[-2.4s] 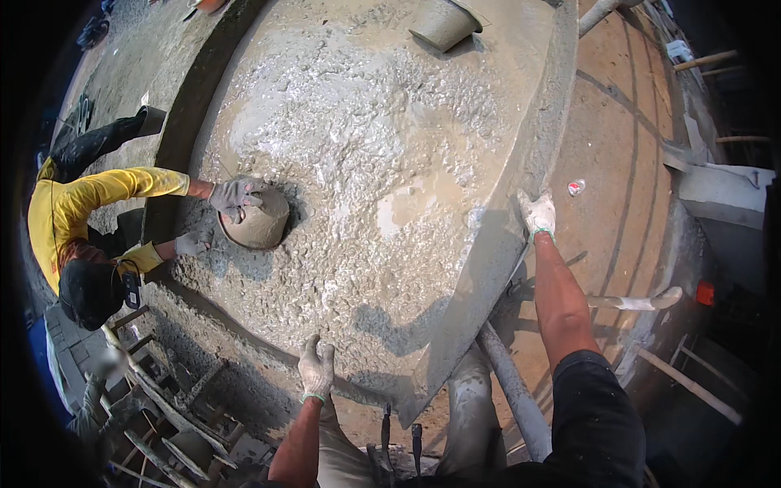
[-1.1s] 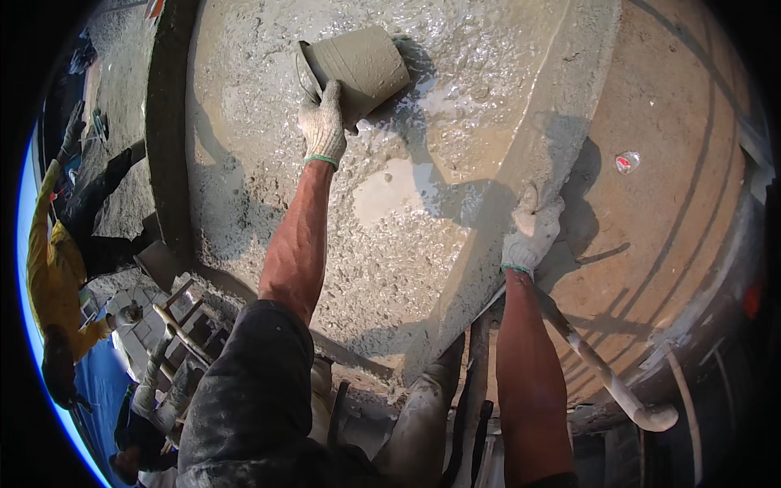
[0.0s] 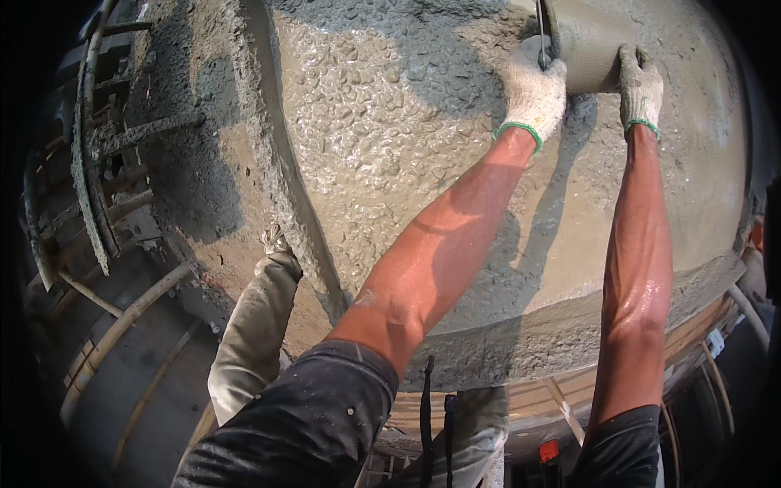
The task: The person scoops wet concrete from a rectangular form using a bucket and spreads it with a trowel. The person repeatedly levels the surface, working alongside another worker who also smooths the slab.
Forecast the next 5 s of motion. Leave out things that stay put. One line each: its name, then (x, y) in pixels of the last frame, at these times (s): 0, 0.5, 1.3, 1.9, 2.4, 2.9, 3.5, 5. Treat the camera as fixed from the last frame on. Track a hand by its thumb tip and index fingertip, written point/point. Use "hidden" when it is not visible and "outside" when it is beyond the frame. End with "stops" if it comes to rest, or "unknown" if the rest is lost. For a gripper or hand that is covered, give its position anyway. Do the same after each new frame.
cement-coated bucket: (588, 44) (372, 95) (423, 319) outside hidden (67, 240) (52, 335) hidden
wooden-handled hoe: (568, 416) (568, 416) (568, 416) (568, 416) (568, 416) (568, 416) (543, 392) (417, 148)
left hand: (560, 65)/(547, 46) (388, 160)/(400, 166) (400, 342)/(410, 355) (291, 362)/(297, 374) unknown
right hand: (625, 43)/(635, 50) (375, 35)/(387, 26) (470, 248)/(474, 235) (546, 440)/(543, 440) (516, 376)/(513, 372) (543, 458)/(550, 451) (556, 452)/(559, 447) (448, 323)/(459, 312)

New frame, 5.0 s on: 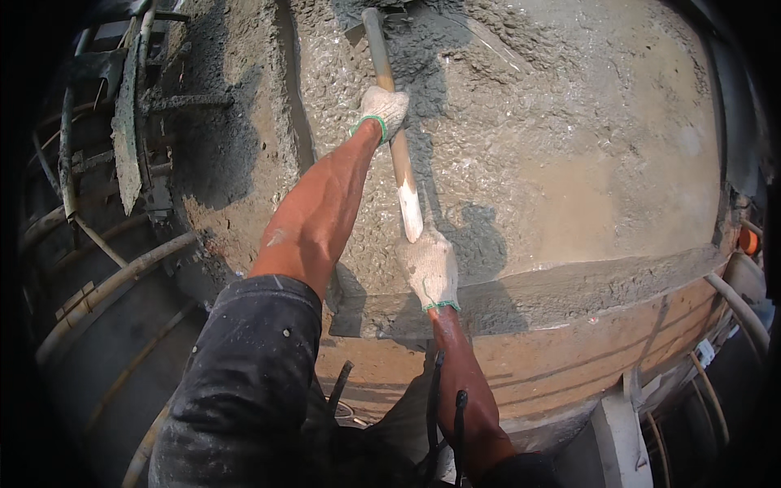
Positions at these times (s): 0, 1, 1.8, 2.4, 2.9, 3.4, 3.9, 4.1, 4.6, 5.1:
wooden-handled hoe: (394, 129) (472, 81) (434, 238) (457, 179) (397, 194) (393, 214) (314, 138) (295, 109) (356, 275) (309, 160)
left hand: (407, 100)/(402, 106) (486, 93)/(470, 87) (433, 281)/(418, 265) (475, 156)/(466, 155) (407, 231)/(392, 220) (409, 209)/(402, 212) (341, 156)/(331, 156) (317, 96)/(313, 103) (379, 285)/(367, 277) (331, 143)/(328, 149)
right hand: (403, 242)/(415, 242) (423, 244)/(432, 239) (378, 410)/(387, 403) (404, 293)/(411, 299) (367, 374)/(381, 369) (374, 354)/(391, 352) (338, 316)/(354, 303) (297, 237)/(314, 231) (388, 421)/(399, 410) (311, 293)/(328, 288)

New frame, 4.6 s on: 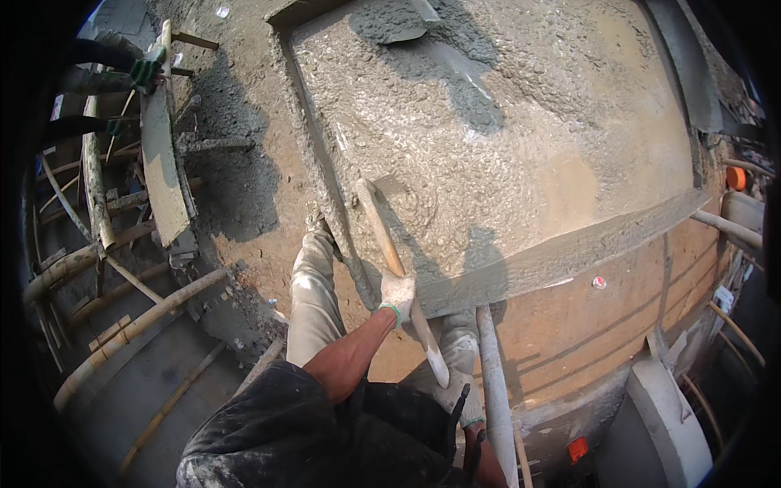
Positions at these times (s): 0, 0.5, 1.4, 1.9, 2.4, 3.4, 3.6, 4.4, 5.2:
wooden-handled hoe: (392, 259) (341, 179) (623, 197) (601, 199) (485, 238) (608, 226) (567, 242) (401, 303) (391, 317)
left hand: (410, 269)/(398, 266) (354, 165)/(351, 171) (593, 267)/(580, 259) (552, 249)/(545, 240) (397, 325)/(388, 309) (567, 271)/(558, 261) (514, 296)/(503, 282) (313, 399)/(302, 377) (270, 410)/(267, 392)
right hand: (436, 382)/(444, 372) (357, 278)/(370, 275) (590, 243)/(587, 245) (580, 201)/(578, 203) (436, 251)/(434, 255) (583, 229)/(579, 238) (536, 247)/(531, 253) (363, 315)/(369, 315) (374, 314)/(375, 317)

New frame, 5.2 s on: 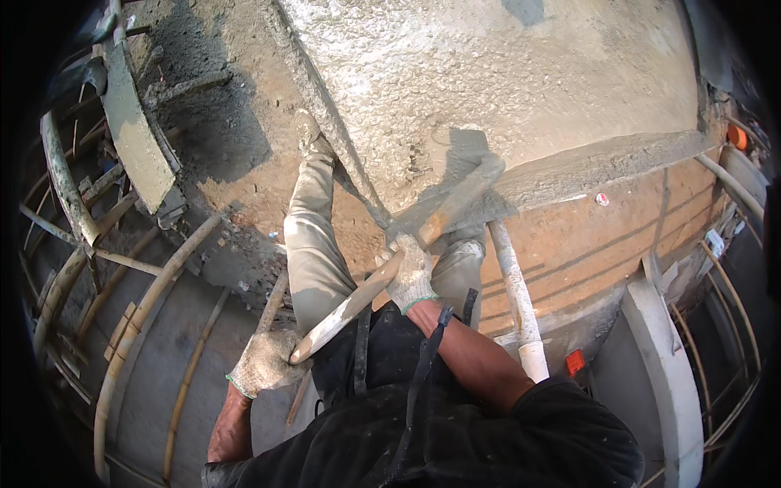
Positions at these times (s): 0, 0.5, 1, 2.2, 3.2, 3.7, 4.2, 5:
wooden-handled hoe: (421, 238) (430, 200) (432, 199) (645, 77) (549, 160) (604, 148) (464, 170) (567, 168)
left hand: (310, 366)/(302, 347) (375, 297)/(367, 283) (363, 275)/(361, 264) (614, 117)/(604, 103) (464, 264)/(454, 247) (561, 194)/(553, 183) (392, 280)/(378, 266) (510, 223)/(503, 212)
right hand: (398, 235)/(398, 239) (431, 178)/(430, 181) (442, 175)/(438, 177) (626, 71)/(621, 75) (512, 176)/(514, 179) (583, 141)/(578, 146) (428, 178)/(426, 182) (548, 166)/(545, 169)

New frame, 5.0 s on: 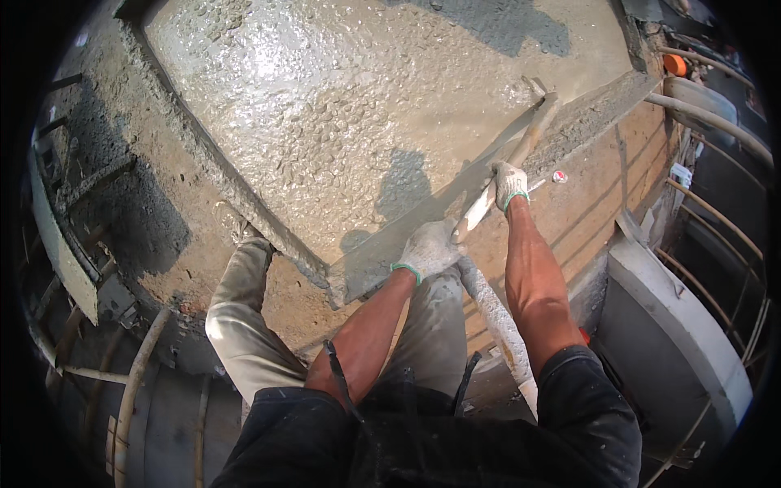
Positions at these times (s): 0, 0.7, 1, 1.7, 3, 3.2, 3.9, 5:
wooden-handled hoe: (516, 156) (355, 253) (395, 233) (432, 343) (502, 320) (505, 326) stops
left hand: (465, 245)/(454, 233) (260, 431)/(248, 413) (340, 455)/(316, 433) (235, 398)/(239, 397) (339, 414)/(338, 410) (328, 401)/(327, 396) (236, 388)/(240, 385) (236, 353)/(233, 342)
right hand: (493, 162)/(490, 166) (299, 300)/(300, 295) (348, 306)/(350, 305) (445, 423)/(433, 421) (524, 360)/(531, 354) (528, 361)/(536, 352) unknown

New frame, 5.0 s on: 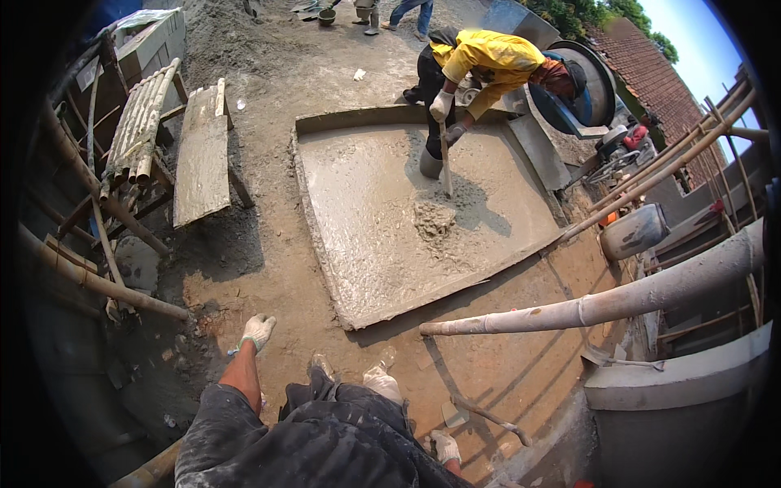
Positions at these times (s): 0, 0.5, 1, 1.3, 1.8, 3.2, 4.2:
cement-coated bucket: hidden hidden hidden hidden hidden (473, 190) (439, 232)
left hand: (272, 320)/(268, 320) (275, 362)/(273, 366) (262, 375)/(263, 381) (298, 320)/(293, 323) (303, 365)/(302, 371) (461, 197)/(451, 182) (403, 232)/(392, 229)
right hand: (433, 431)/(429, 431) (432, 430)/(429, 430) (425, 401)/(423, 402) (427, 300)/(426, 301) (445, 282)/(446, 285) (467, 298)/(465, 303) (433, 248)/(434, 252)

